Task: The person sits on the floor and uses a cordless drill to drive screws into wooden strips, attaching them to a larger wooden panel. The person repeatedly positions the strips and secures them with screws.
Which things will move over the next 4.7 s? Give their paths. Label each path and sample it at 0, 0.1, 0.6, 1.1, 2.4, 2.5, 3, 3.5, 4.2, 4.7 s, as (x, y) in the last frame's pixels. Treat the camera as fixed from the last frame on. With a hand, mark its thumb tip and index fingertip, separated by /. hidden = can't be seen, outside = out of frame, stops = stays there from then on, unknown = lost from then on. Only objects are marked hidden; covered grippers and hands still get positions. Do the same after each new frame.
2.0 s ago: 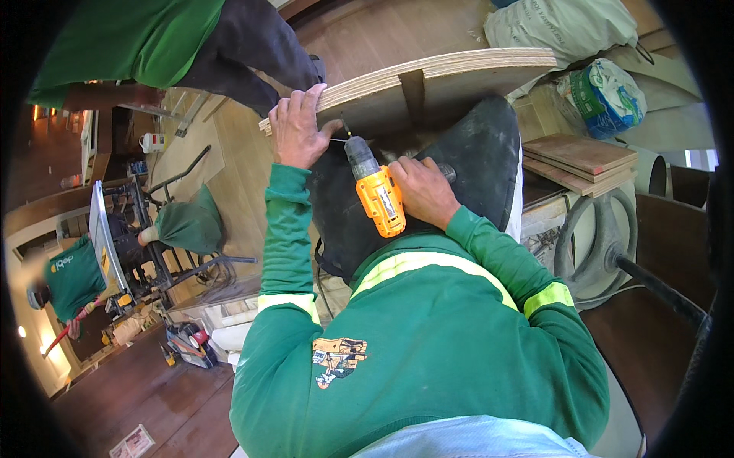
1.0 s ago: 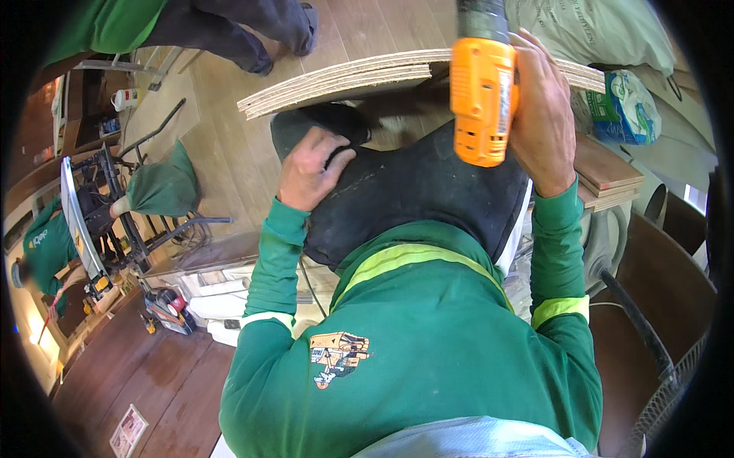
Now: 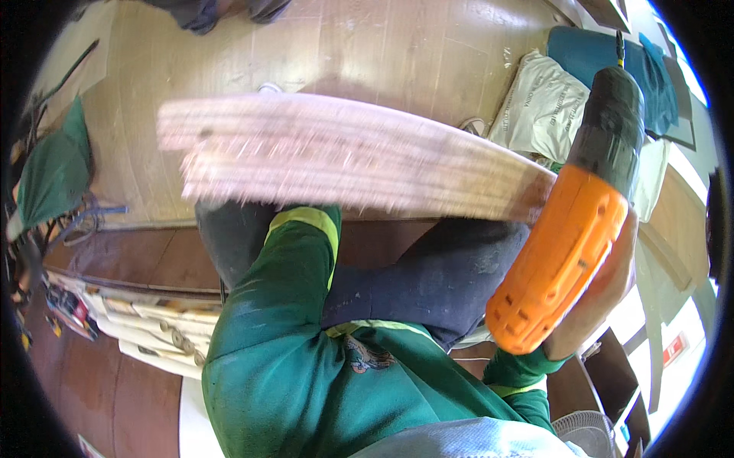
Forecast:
orange cordless drill: (570, 223) (574, 221) (527, 213) (485, 225) (477, 259) (478, 267) (501, 324) (470, 359) (445, 363) (439, 358)
large plywood panel: (367, 143) (363, 146) (402, 136) (583, 300) (599, 308) (601, 314) (577, 329) (551, 339) stops
narrow plywood strip: (344, 189) (346, 220) (360, 189) (446, 418) (457, 413) (461, 416) (480, 428) (499, 427) stops
left hand: (336, 145)/(331, 142) (335, 143)/(331, 140) (329, 138)/(326, 132) (288, 261)/(312, 272) (406, 360)/(417, 370) (418, 370)/(428, 374) (421, 357)/(425, 351) (441, 379)/(440, 361) (407, 327)/(409, 305) (395, 317)/(402, 299)
right hand: (559, 216)/(591, 205) (561, 213)/(594, 199) (545, 220)/(577, 203) (518, 234)/(547, 218) (505, 255)/(527, 243) (505, 261)/(527, 252) (504, 321)/(527, 314) (461, 365)/(471, 352) (439, 365)/(446, 355) (434, 362)/(441, 350)

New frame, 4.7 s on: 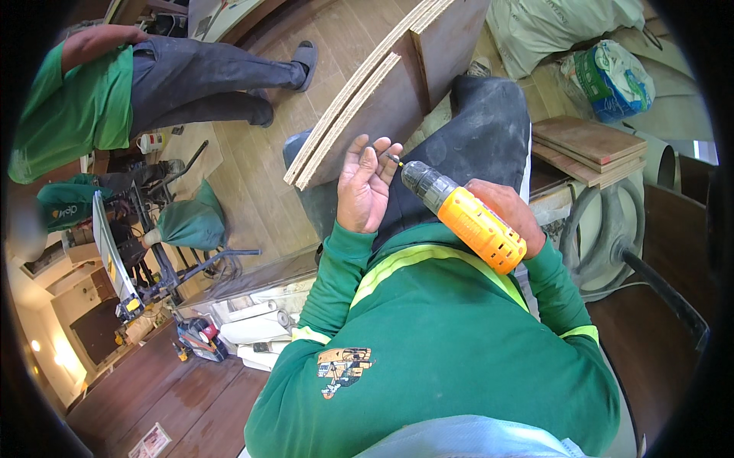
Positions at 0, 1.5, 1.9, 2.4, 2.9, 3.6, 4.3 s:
orange cordless drill: (468, 218) (437, 214) (429, 197) (422, 189) (418, 190) (425, 197) (426, 195)
narrow plywood strip: (373, 114) (373, 114) (373, 114) (373, 114) (397, 99) (397, 104) (393, 106)
small dark screw: (389, 157) (383, 150) (366, 132) (357, 127) (357, 127) (364, 132) (366, 133)
left hand: (366, 150)/(371, 140) (368, 145)/(379, 139) (358, 134)/(368, 130) (351, 130)/(362, 126) (350, 138)/(361, 107) (349, 134)/(358, 124) (350, 136)/(358, 124)
right hand: (463, 223)/(461, 203) (454, 208)/(447, 188) (444, 192)/(437, 173) (437, 185)/(430, 164) (436, 184)/(429, 165) (439, 192)/(434, 173) (439, 194)/(436, 174)

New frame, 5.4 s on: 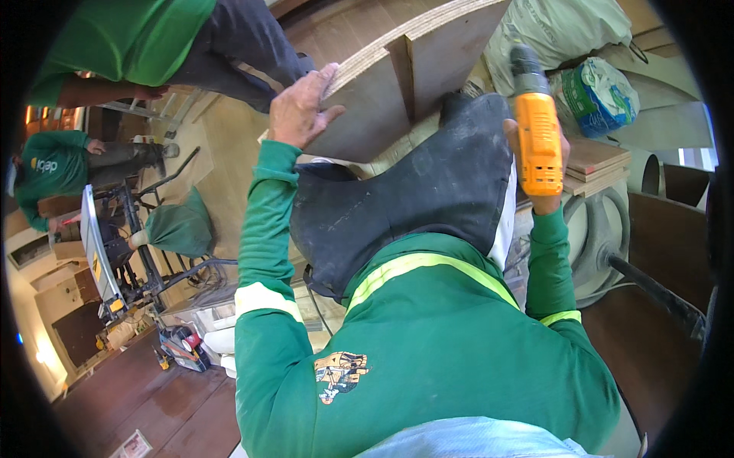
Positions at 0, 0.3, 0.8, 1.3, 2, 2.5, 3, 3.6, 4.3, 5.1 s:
orange cordless drill: (537, 128) (551, 201) (539, 242) hidden hidden (537, 238) stops
large plywood panel: (434, 63) (411, 50) (369, 32) (314, 28) (402, 27) (377, 41) (400, 29) (416, 65) (416, 77) (413, 73)
narrow plywood strip: (361, 114) (348, 83) (327, 31) (325, 45) (360, 75) (348, 107) (370, 95) (367, 80) (346, 90) (327, 100)
left hand: (341, 109)/(335, 65) (335, 95)/(328, 54) (318, 83)/(312, 41) (297, 78)/(272, 52) (292, 75)/(264, 48) (287, 84)/(245, 54) (309, 92)/(279, 54) (328, 88)/(319, 49) (306, 104)/(293, 67) (309, 108)/(296, 72)
right hand: (509, 128)/(524, 113) (542, 220)/(556, 203) (533, 275)/(547, 260) (517, 104)/(522, 95) (496, 162)/(490, 167) (445, 207)/(452, 212) (468, 187)/(471, 191) (485, 80)/(478, 79) (346, 108)/(343, 106) (337, 96)/(340, 100)

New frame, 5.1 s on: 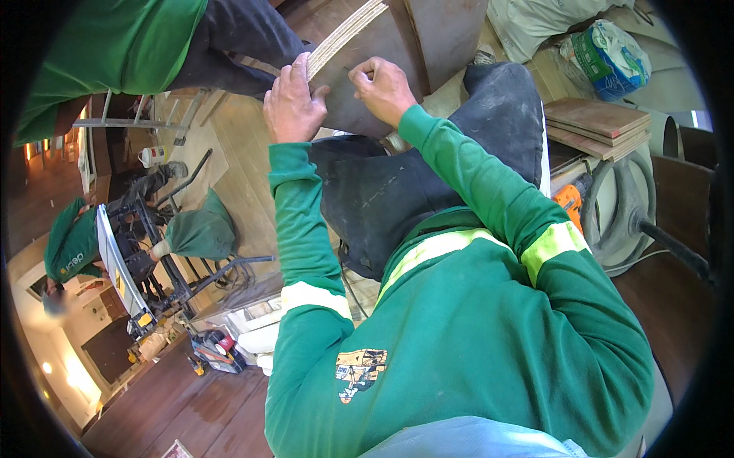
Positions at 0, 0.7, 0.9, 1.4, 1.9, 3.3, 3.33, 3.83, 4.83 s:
orange cordless drill: (569, 203) (569, 203) (569, 203) (569, 203) (569, 203) (571, 209) (572, 210) (589, 168) (427, 129)
large plywood panel: (436, 40) (444, 37) (446, 33) (449, 26) (452, 28) (446, 23) stops
narrow plywood strip: (350, 74) (363, 59) (376, 53) (394, 73) (396, 70) (378, 78) (378, 79) (376, 77) (374, 66)
left hand: (325, 89)/(306, 54) (333, 88)/(354, 50) (344, 83)/(358, 67) (338, 80)/(345, 69) (341, 82)/(346, 72) stops
right hand: (354, 74)/(356, 78) (359, 78)/(356, 87) (359, 80)/(353, 88) (347, 82)/(346, 89) (349, 84)/(348, 91) (573, 232)/(587, 207) (575, 233)/(588, 209) (553, 180)/(558, 168) (418, 143)/(420, 124)

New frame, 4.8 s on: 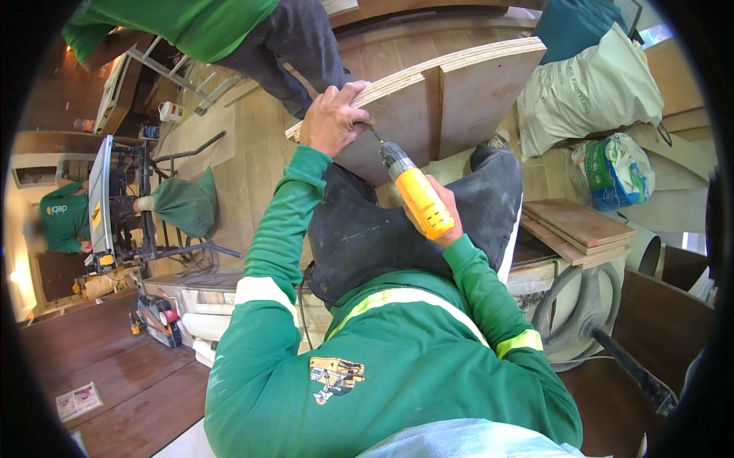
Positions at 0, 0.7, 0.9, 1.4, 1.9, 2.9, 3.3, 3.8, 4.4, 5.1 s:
orange cordless drill: (417, 195) (413, 196) (414, 195) (411, 194) (407, 193) (405, 101) (406, 107) (416, 107) (416, 108) (409, 106)
large plywood panel: (464, 103) (465, 105) (466, 104) (466, 104) (465, 104) (477, 97) (491, 97) stops
narrow plywood strip: (392, 124) (394, 122) (393, 122) (393, 121) (391, 121) (363, 146) (370, 155) (380, 160) (373, 158) (368, 156)
left hand: (364, 128)/(370, 122) (364, 128)/(371, 121) (363, 129)/(374, 121) (362, 128)/(372, 121) (362, 130)/(373, 122) (325, 150)/(297, 144) (340, 164)/(315, 164) (345, 167)/(320, 159) (326, 170)/(303, 158) (326, 166)/(292, 136)
right hand: (405, 204)/(412, 188) (403, 204)/(411, 191) (402, 204)/(410, 187) (396, 202)/(407, 189) (398, 202)/(408, 191) (417, 111)/(419, 82) (422, 110)/(424, 92) (424, 108)/(425, 90) stops

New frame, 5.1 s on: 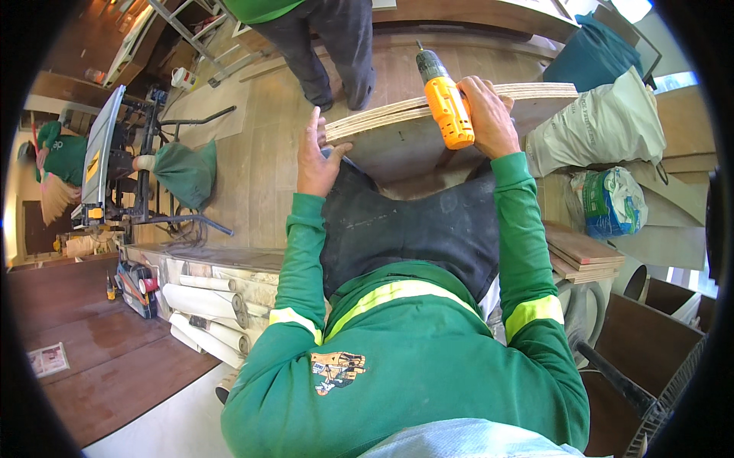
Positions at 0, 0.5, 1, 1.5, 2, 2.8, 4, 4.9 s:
orange cordless drill: (446, 104) (442, 100) (439, 100) (448, 97) (451, 97) (442, 182) (427, 201) (433, 201)
large plywood panel: (522, 109) (522, 113) (519, 113) (516, 107) (516, 108) (493, 116) (493, 126) (494, 127)
narrow plywood strip: (399, 143) (410, 140) (409, 144) (415, 139) (417, 139) (407, 129) stops
left hand: (354, 147)/(327, 111) (398, 128)/(394, 93) (400, 120)/(389, 101) (410, 114)/(394, 103) (410, 113)/(394, 103) (396, 99)/(386, 85) (382, 118)/(388, 88) (385, 120)/(382, 93)
right hand: (456, 105)/(460, 92) (453, 104)/(459, 88) (451, 100)/(457, 87) (457, 98)/(460, 85) (457, 100)/(460, 85) (442, 173)/(437, 164) (427, 200)/(430, 182) (437, 201)/(442, 182)

